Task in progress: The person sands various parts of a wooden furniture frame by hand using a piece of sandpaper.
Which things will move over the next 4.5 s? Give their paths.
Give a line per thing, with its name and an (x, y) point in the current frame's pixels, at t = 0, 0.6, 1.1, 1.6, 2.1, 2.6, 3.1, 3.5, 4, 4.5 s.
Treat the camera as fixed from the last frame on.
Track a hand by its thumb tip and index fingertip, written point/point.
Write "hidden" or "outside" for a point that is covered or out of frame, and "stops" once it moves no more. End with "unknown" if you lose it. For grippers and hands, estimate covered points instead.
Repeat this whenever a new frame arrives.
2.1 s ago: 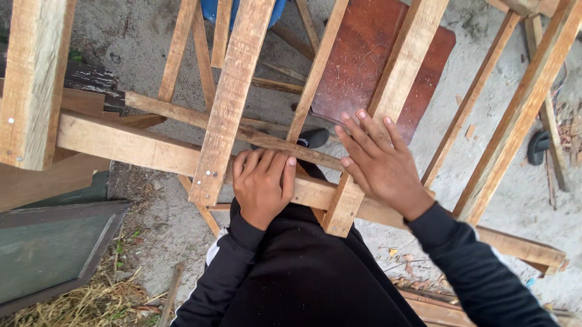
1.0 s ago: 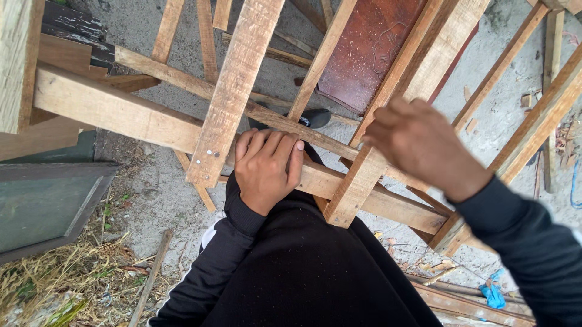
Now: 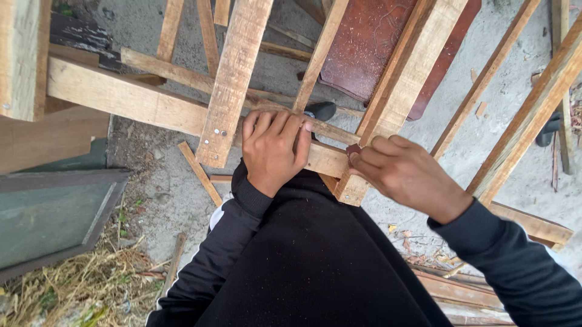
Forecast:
small reddish-brown piece of sandpaper: (353, 153) (396, 65) hidden hidden hidden (426, 4) outside outside outside outside
left hand: (304, 124)/(301, 120) (310, 130)/(305, 123) (353, 130)/(345, 117) (392, 145)/(371, 107) (405, 131)/(396, 83) (402, 121)/(400, 78) (403, 121)/(402, 77) stops
right hand: (355, 168)/(356, 155) (394, 70)/(407, 61) (432, 11)/(427, 3) outside outside (430, 27)/(430, 14) (439, 7)/(441, 7) outside outside outside

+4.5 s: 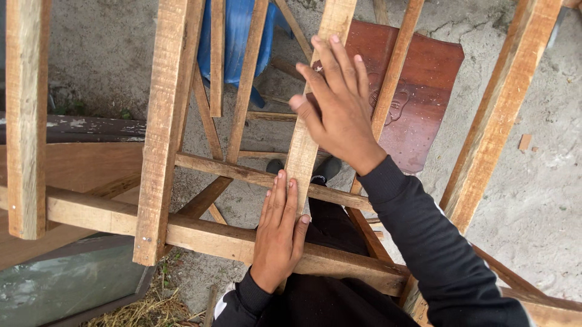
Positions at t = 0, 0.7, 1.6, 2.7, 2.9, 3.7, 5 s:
small reddish-brown piece of sandpaper: (316, 71) hidden hidden (324, 68) (311, 116) (295, 204) (299, 264)
left hand: (305, 215)/(291, 179) (306, 204)/(299, 170) (306, 204)/(300, 170) (309, 204)/(298, 170) (308, 203)/(296, 169) (277, 239)/(269, 204) (266, 258)/(260, 219)
right hand: (303, 93)/(308, 66) (312, 12)/(318, 6) (304, 39)/(312, 6) (310, 60)/(354, 24) (312, 86)/(342, 55) (282, 189)/(320, 154) (296, 265)/(308, 237)

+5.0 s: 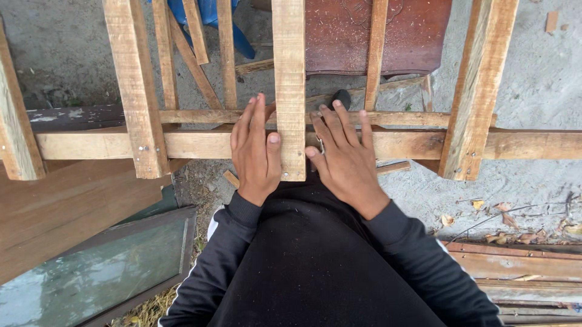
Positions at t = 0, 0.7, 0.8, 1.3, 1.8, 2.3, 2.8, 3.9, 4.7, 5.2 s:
small reddish-brown piece of sandpaper: (317, 147) (342, 160) (346, 162) (444, 155) (466, 131) (488, 140) outside outside (528, 152) (479, 95)
left hand: (275, 133)/(260, 97) (288, 142)/(275, 102) (290, 143)/(274, 102) (401, 170)/(408, 134) (437, 132)/(424, 112) (443, 136)/(434, 111) (470, 141)/(464, 104) outside/(576, 123) (482, 142)/(451, 115) (467, 145)/(434, 120)
right hand: (314, 148)/(321, 115) (382, 134)/(399, 111) (361, 136)/(376, 110) (436, 151)/(460, 114) (454, 128)/(479, 77) (484, 129)/(510, 87) outside outside (521, 152)/(517, 115) (468, 103)/(456, 60)

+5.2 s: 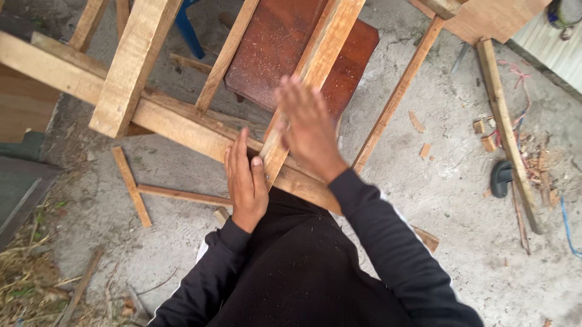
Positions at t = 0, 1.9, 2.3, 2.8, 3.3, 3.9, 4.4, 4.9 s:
small reddish-brown piece of sandpaper: (283, 129) (290, 132) (335, 55) (354, 11) outside outside outside outside
left hand: (255, 159)/(242, 131) (279, 144)/(276, 143) (283, 138)/(275, 134) (303, 79)/(276, 76) (312, 50)/(298, 54) (325, 12)/(314, 19) (315, 23)/(307, 36) (312, 22)/(313, 40)
right hand: (272, 130)/(274, 94) (285, 125)/(289, 125) (325, 53)/(308, 43) (349, 2)/outside outside outside outside outside

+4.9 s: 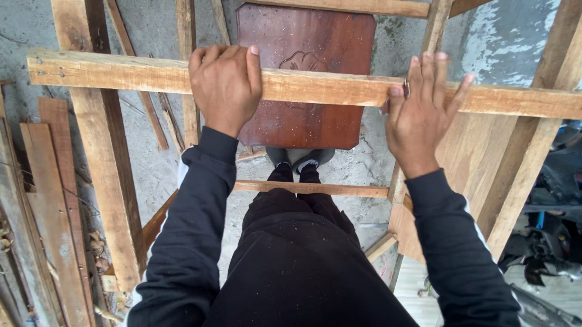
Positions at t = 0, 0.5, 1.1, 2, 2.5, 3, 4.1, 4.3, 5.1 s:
small reddish-brown piece of sandpaper: (398, 94) (410, 93) (467, 94) (543, 104) (476, 100) (381, 96) (243, 86) (234, 89) (109, 87)
left hand: (251, 45)/(248, 60) (256, 48)/(256, 45) (364, 68)/(356, 52) (380, 61)/(366, 66) (383, 62)/(372, 63) (281, 65)/(279, 54) (129, 55)/(131, 35) (97, 51)/(91, 31) (61, 48)/(57, 21)
right hand: (385, 72)/(403, 40) (405, 73)/(422, 43) (477, 76)/(499, 49) (549, 86)/outside (502, 84)/(530, 54) (393, 85)/(410, 49) (240, 73)/(254, 37) (233, 69)/(241, 30) (104, 83)/(97, 31)

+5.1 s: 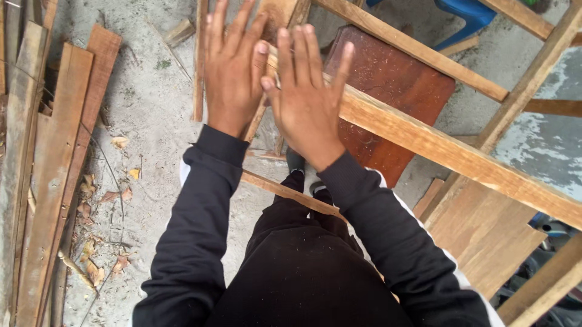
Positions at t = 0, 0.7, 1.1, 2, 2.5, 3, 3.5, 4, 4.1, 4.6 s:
small reddish-brown piece of sandpaper: (273, 86) (410, 147) (504, 187) (579, 224) (550, 205) hidden hidden hidden outside outside
left hand: (260, 41)/(262, 12) (355, 80)/(361, 48) (418, 88)/(407, 84) (532, 167)/(511, 158) (530, 163)/(489, 167) (527, 162)/(489, 165) (524, 160)/(487, 166) stops
right hand: (271, 81)/(292, 35) (386, 151)/(421, 103) (475, 190)/(518, 154) (559, 221)/outside (568, 203)/(581, 175) outside outside outside outside outside

